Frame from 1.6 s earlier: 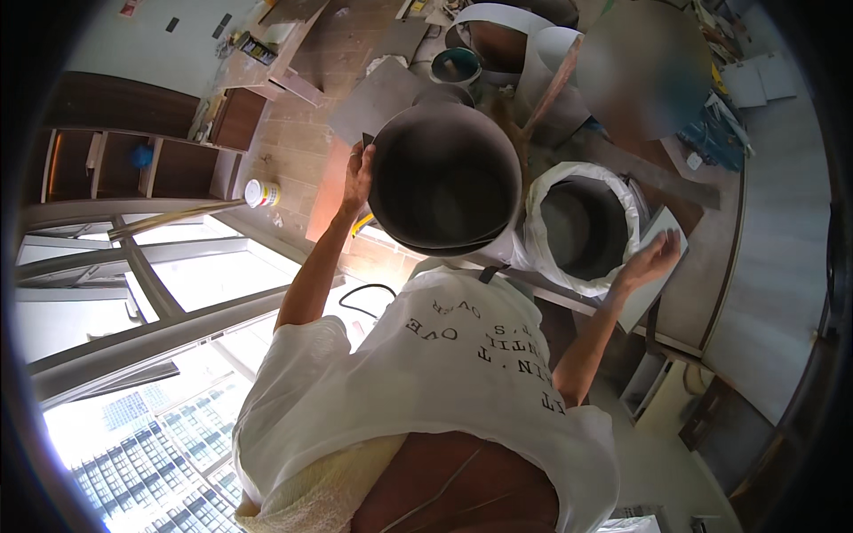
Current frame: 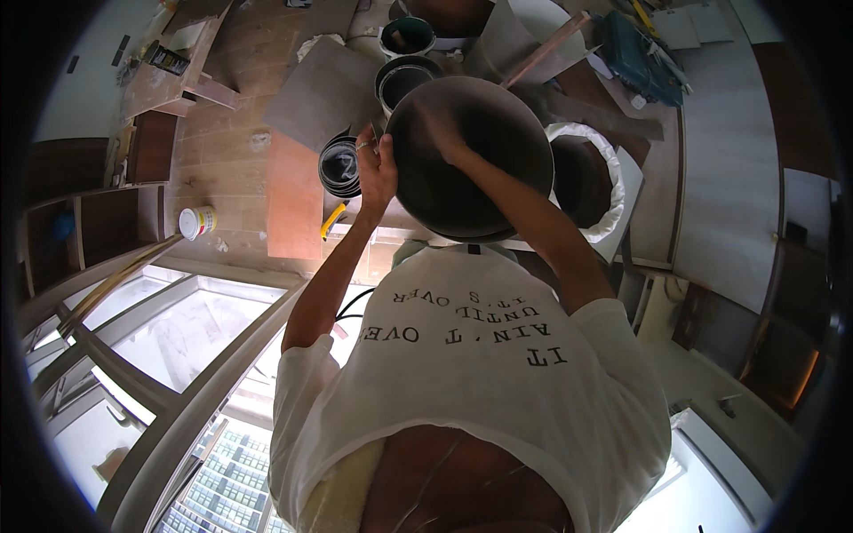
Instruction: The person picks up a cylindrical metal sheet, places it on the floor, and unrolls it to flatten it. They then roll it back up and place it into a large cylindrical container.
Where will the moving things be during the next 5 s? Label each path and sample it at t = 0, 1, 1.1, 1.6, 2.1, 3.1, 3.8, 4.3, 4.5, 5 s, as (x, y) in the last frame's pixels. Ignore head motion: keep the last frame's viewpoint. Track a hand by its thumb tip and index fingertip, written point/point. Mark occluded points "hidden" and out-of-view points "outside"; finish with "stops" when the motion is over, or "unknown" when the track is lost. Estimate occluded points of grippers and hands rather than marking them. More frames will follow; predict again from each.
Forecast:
large rolled metal sheet: (469, 157) (471, 161) (475, 157) (498, 162) (498, 162) (498, 162) (484, 161) (479, 163) (498, 176) (501, 189)
curved brown veneer piece: hidden hidden (417, 120) (407, 125) (400, 76) (707, 232) (635, 231) stops
left hand: (387, 137)/(373, 127) (407, 151)/(398, 129) (402, 134)/(399, 125) (394, 89)/(392, 82) outside (362, 53)/(352, 50) (359, 135)/(359, 129) (395, 172)/(393, 145) (419, 183)/(417, 150) (408, 229)/(418, 193)
right hand: (418, 104)/(415, 116) (441, 102)/(433, 112) (436, 91)/(430, 101) (437, 235)/(437, 217) (495, 253)/(496, 237) (706, 232)/(706, 231) (623, 194)/(626, 186) (560, 146)/(566, 121) (557, 144)/(563, 130) (561, 150)/(566, 142)

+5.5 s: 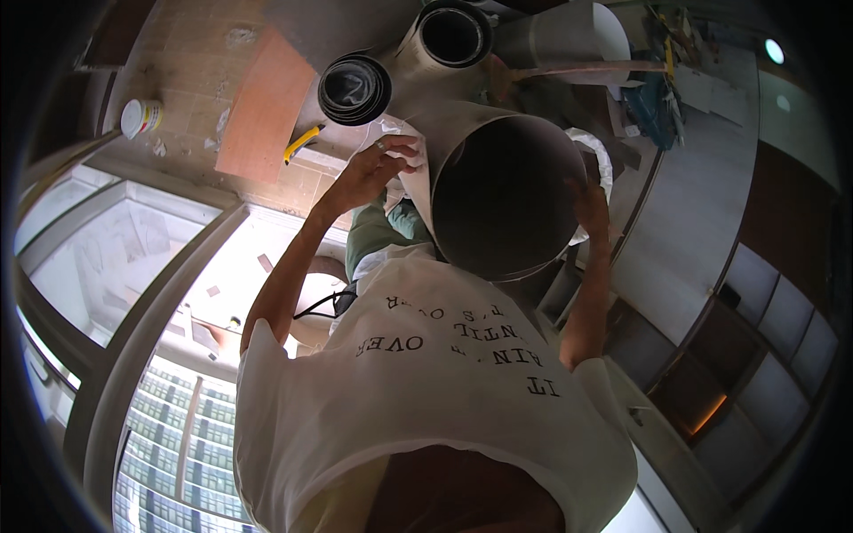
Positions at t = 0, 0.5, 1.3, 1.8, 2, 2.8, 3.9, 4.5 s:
large rolled metal sheet: (493, 189) (460, 210) (445, 219) (470, 200) (486, 184) (381, 275) (248, 395) (217, 381)
left hand: (401, 161)/(413, 143) (403, 196)/(391, 152) (364, 195)/(376, 159) (401, 176)/(417, 132) (428, 171)/(429, 140) (314, 333)/(312, 296) (267, 417)/(262, 408) (241, 420)/(243, 415)
right hand: (569, 183)/(574, 167) (528, 213)/(536, 205) (524, 246)/(533, 231) (536, 233)/(548, 222) (554, 212)/(562, 196) (444, 188)/(434, 151) (206, 349)/(199, 338) (177, 356)/(176, 347)

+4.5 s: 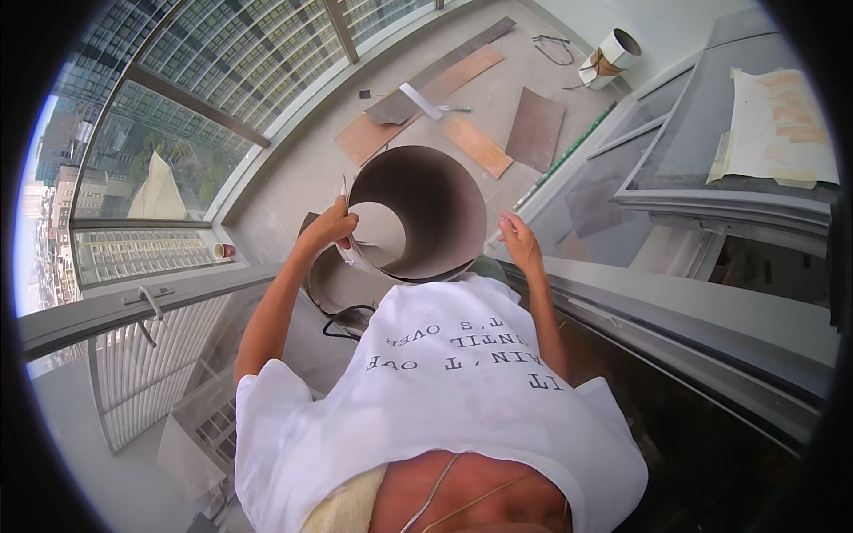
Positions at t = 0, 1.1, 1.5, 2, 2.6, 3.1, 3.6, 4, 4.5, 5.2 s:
large rolled metal sheet: (416, 213) (411, 125) (405, 135) (465, 108) (435, 130) (431, 126) (417, 125) (419, 122) stops
yellow tape measure: (386, 164) (386, 164) (386, 164) (386, 164) (386, 164) (386, 164) (388, 166) (353, 171) (341, 168) (323, 163)
left hand: (352, 218)/(345, 207) (395, 104)/(428, 98) (401, 104)/(433, 105) (438, 90)/(466, 94) (375, 105)/(390, 112) (380, 105)/(394, 104) (376, 175)/(391, 173) (348, 178)/(360, 171) (368, 187)/(374, 183) (374, 119)/(378, 113)
right hand: (502, 223)/(501, 214) (436, 160)/(460, 153) (447, 166)/(455, 159) (456, 149)/(470, 143) (437, 159)/(449, 152) (441, 134)/(450, 122) (450, 125)/(459, 113) stops

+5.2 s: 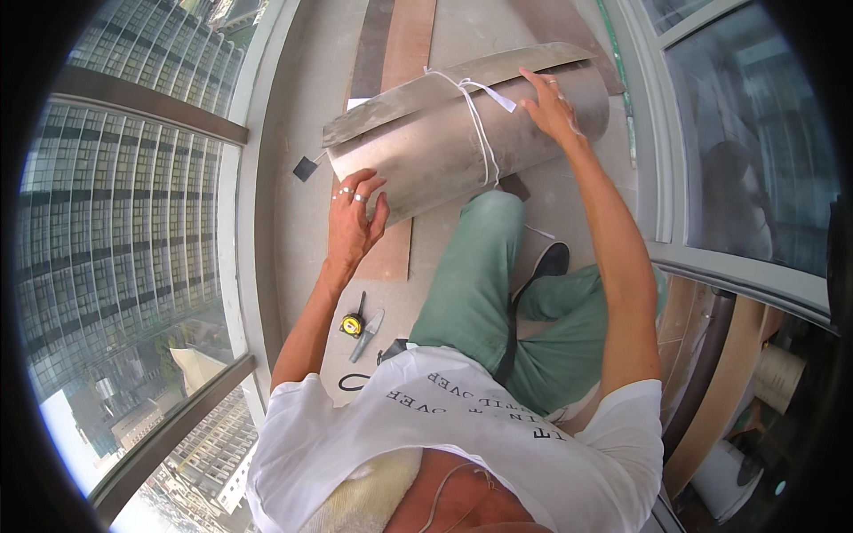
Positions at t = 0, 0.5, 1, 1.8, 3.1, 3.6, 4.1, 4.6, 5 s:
large rolled metal sheet: (464, 127) (469, 134) (460, 140) (474, 132) (489, 111) (520, 8) (503, 47) (488, 55) (490, 62)
white tie string: (467, 88) (470, 104) (508, 133) (467, 192) stops
left hand: (385, 199)/(383, 181) (446, 168)/(424, 104) (441, 165)/(418, 101) (433, 94)/(413, 67) (326, 168)/(325, 161) unknown
right hand: (525, 102)/(524, 71) (473, 97)/(475, 87) outside (499, 125)/(511, 106) (663, 55)/(654, 56) unknown

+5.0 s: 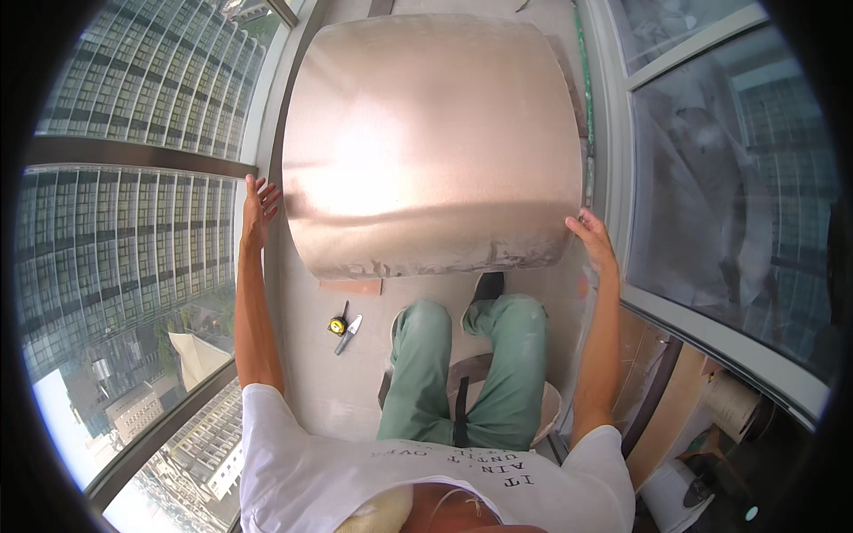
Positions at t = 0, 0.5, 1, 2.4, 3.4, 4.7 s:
large rolled metal sheet: (433, 147) (437, 180) (409, 229) (429, 289) (483, 184) (392, 328)
left hand: (251, 179)/(266, 182) (292, 225)/(298, 222) (251, 298)/(264, 292) (94, 293)/(118, 290) (328, 331)/(331, 337) (384, 361)/(375, 321)
right hand: (567, 221)/(567, 219) (589, 291)/(591, 282) (599, 255)/(592, 233) (630, 374)/(613, 353) (519, 317)/(551, 269) (381, 322)/(383, 309)

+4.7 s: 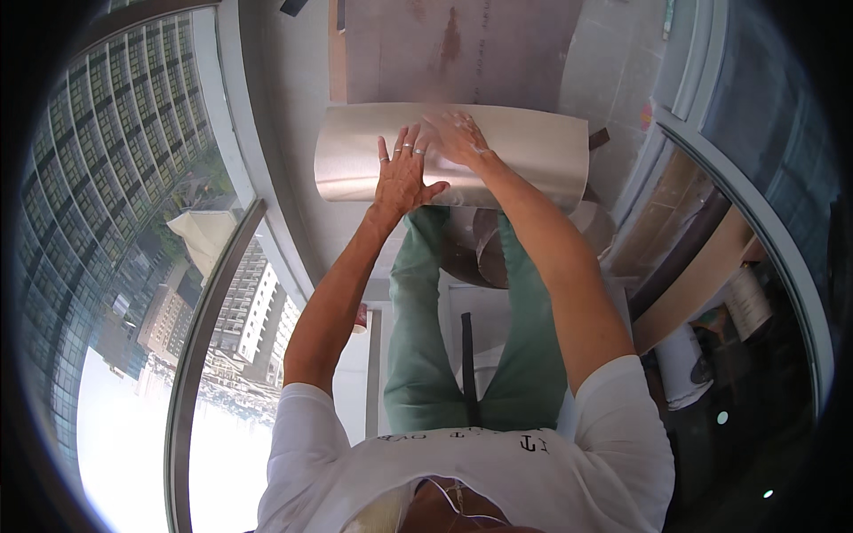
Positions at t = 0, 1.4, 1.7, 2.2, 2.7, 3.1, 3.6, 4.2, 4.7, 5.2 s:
large rolled metal sheet: (450, 140) (472, 185) (479, 173) (490, 155) (482, 132) (475, 120) (482, 107) (481, 94) (481, 80) (462, 58)
left hand: (446, 185)/(430, 132) (474, 196)/(467, 164) (474, 176)/(468, 155) (472, 159)/(467, 146) (480, 130)/(466, 111) (480, 149)/(475, 101) (474, 141)/(478, 89) (459, 129)/(473, 76) (454, 111)/(466, 77) (440, 78)/(457, 35)
right hand: (430, 133)/(430, 116) (470, 169)/(464, 173) (469, 157)/(466, 159) (483, 176)/(480, 134) (493, 154)/(480, 112) (489, 132)/(483, 96) (498, 149)/(479, 99) (496, 145)/(472, 103) (501, 117)/(470, 69) (480, 91)/(467, 39)

